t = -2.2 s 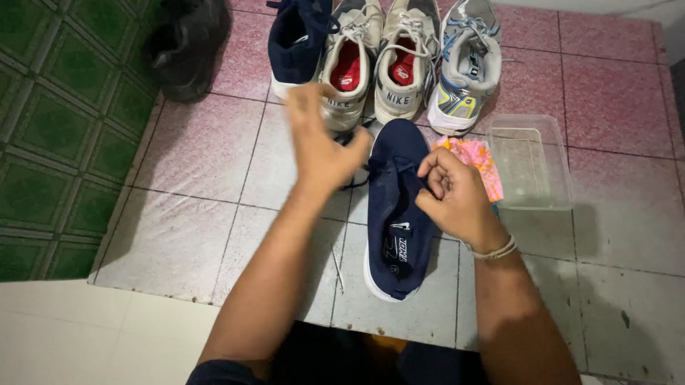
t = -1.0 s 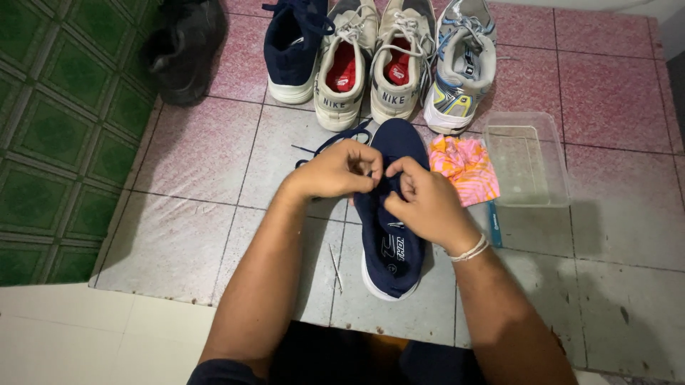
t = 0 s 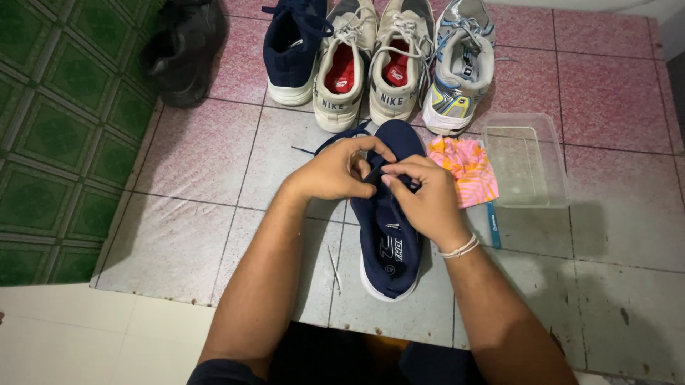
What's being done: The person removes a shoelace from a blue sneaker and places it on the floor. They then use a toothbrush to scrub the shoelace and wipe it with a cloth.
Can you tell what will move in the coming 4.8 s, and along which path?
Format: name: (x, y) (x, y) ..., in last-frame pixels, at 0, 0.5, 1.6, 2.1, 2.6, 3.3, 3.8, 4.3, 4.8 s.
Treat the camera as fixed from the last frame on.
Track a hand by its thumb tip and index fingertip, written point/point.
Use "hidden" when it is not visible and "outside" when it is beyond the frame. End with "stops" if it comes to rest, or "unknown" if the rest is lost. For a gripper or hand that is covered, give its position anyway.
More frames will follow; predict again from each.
navy blue shoelace: (383, 171) (400, 171) (386, 174) (431, 215) (407, 215) (451, 255) (435, 255) (376, 155) (392, 165)
left hand: (368, 187)/(388, 160) (366, 186)/(389, 160) (365, 185)/(387, 159) (365, 185)/(387, 159) (364, 186)/(384, 161) (371, 185)/(389, 162) (399, 184)/(396, 175) (363, 145)/(361, 143) (400, 178)/(400, 158)
right hand: (387, 182)/(383, 175) (477, 184)/(468, 197) (388, 183)/(385, 183) (470, 223)/(461, 238) (397, 174)/(390, 177) (442, 222)/(454, 236) (424, 209)/(428, 175) (430, 204)/(426, 173) (430, 201)/(424, 176)

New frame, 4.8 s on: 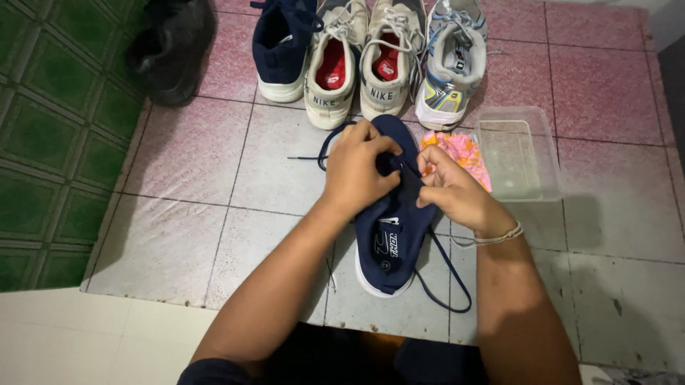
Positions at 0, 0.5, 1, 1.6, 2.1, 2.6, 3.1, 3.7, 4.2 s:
navy blue shoelace: (385, 163) (347, 145) (334, 152) (336, 147) (315, 163) (344, 146) (332, 148) (295, 128) (299, 130)
left hand: (394, 175)/(393, 156) (328, 114)/(328, 118) (396, 176)/(399, 157) (303, 105)/(294, 113) (391, 160)/(388, 162) (344, 108)/(335, 117) (258, 92)/(264, 98) (359, 141)/(359, 124) (361, 184)/(364, 174)
right hand: (424, 199)/(418, 173) (424, 198)/(417, 174) (423, 197)/(415, 174) (423, 201)/(413, 176) (418, 200)/(410, 177) (417, 202)/(409, 178) (418, 195)/(413, 165) (412, 191)/(395, 172) (418, 192)/(400, 188)

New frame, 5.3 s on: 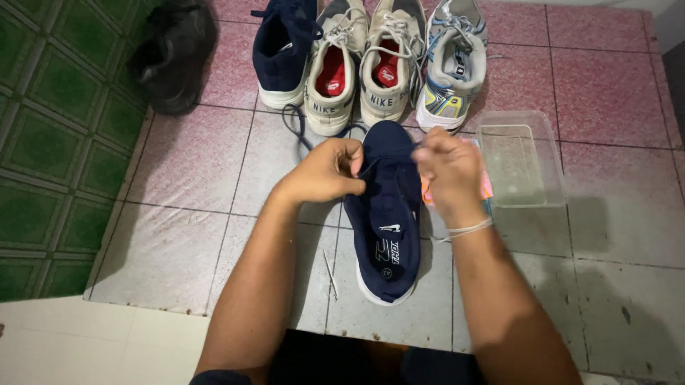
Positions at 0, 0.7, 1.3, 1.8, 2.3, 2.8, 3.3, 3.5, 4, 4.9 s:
navy blue shoelace: (398, 157) (391, 174) (424, 206) (357, 171) (389, 183) (453, 278) (441, 245) (410, 223) (418, 226) (442, 254)
left hand: (363, 190)/(356, 177) (364, 187)/(387, 159) (369, 155)/(371, 153) (356, 144)/(348, 132) (386, 186)/(385, 180) (382, 182)/(380, 176) (392, 171)/(392, 154) (386, 166)/(390, 156) (412, 195)/(427, 134) (378, 167)/(358, 177)
right hand: (416, 151)/(423, 161) (396, 181)/(393, 172) (421, 187)/(426, 204) (399, 177)/(398, 177) (393, 185)/(393, 180) (461, 286)/(464, 273) (450, 238)/(451, 228) (426, 206)/(422, 201) (408, 166)/(408, 168) (448, 235)/(455, 247)

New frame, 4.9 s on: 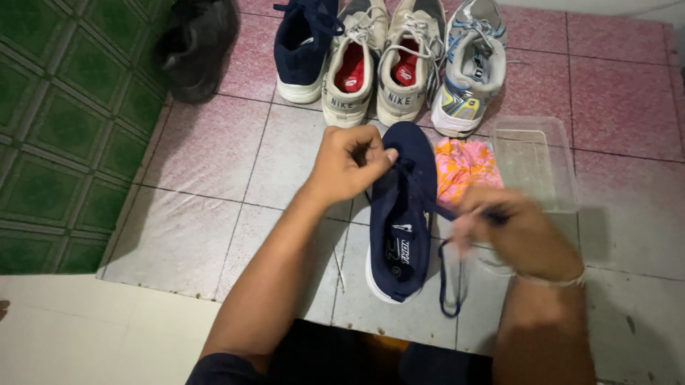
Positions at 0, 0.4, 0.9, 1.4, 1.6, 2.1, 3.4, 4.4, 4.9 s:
navy blue sneaker with white sole: (401, 213) (410, 196) (393, 193) (374, 146) (379, 142) (383, 149) stops
navy blue shoelace: (452, 241) (463, 202) (456, 205) (512, 232) (483, 232) (436, 229) (410, 220) (371, 200) (354, 215)
left hand: (390, 156)/(370, 165) (450, 267)/(389, 196) (377, 269)/(359, 250) (305, 162)/(306, 123) (342, 171)/(328, 107) (433, 225)/(430, 196) (387, 269)/(395, 260) (375, 181)/(367, 186) (363, 169)/(347, 197)
right hand: (456, 226)/(463, 237) (442, 197)/(452, 169) (462, 202)/(456, 190) (558, 245)/(564, 239) (505, 232)/(519, 232) (449, 198)/(448, 209) (437, 174)/(423, 174) (382, 202)/(387, 195) (344, 240)/(370, 219)

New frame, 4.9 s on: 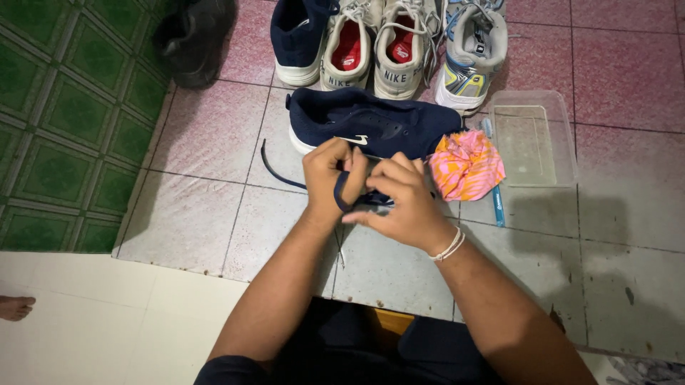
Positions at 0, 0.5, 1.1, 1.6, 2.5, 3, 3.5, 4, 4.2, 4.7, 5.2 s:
navy blue shoelace: (351, 192) (384, 175) (381, 188) (362, 172) (367, 178) (333, 162) (389, 181) (346, 129) (335, 142) (383, 186) (391, 175)
left hand: (360, 148)/(345, 176) (393, 189)/(391, 148) (386, 168)/(387, 164) (309, 123)/(310, 121) (302, 129)/(299, 128) (402, 177)/(411, 168) (403, 142)/(413, 139) (142, 42)/(145, 38) (127, 82)/(129, 79) (402, 219)/(408, 153) (346, 158)/(335, 181)
right hand: (342, 217)/(367, 197) (395, 160)/(399, 174) (391, 164)/(396, 184) (379, 177)/(389, 205) (449, 143)/(438, 154) (411, 169)/(408, 184) (403, 181)/(392, 176) (445, 159)/(423, 171) (451, 167)/(434, 173) (421, 177)/(410, 188) (444, 182)/(434, 201)

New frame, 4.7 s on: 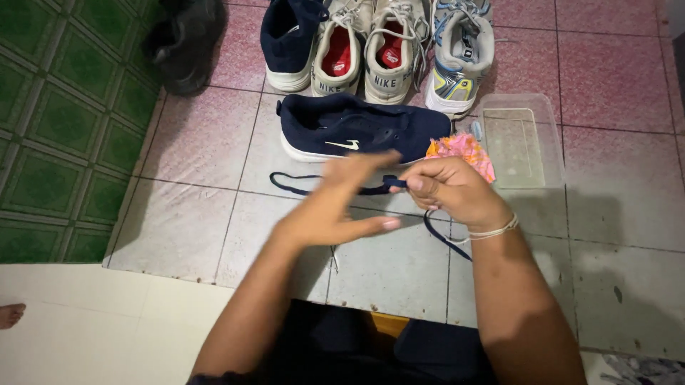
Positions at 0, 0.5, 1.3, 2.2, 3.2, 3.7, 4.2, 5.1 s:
pink and orange cloth: (461, 156) (461, 156) (461, 156) (445, 165) (564, 217) (560, 223) stops
blue toothbrush: (477, 133) (477, 133) (477, 133) (477, 133) (477, 133) (483, 174) (478, 173) (453, 166)
left hand: (393, 221)/(397, 156) (337, 162)/(326, 185) (347, 198)/(337, 215) (369, 216)/(361, 195) (369, 210)/(359, 198) (372, 210)/(361, 199) (368, 211)/(359, 199) (365, 209)/(362, 198)
right hand: (412, 179)/(401, 191) (434, 184)/(425, 203) (415, 196)/(404, 206) (434, 177)/(446, 132) (594, 218)/(604, 209) (478, 203)/(480, 200) (483, 205)/(491, 183) (464, 184)/(472, 172)

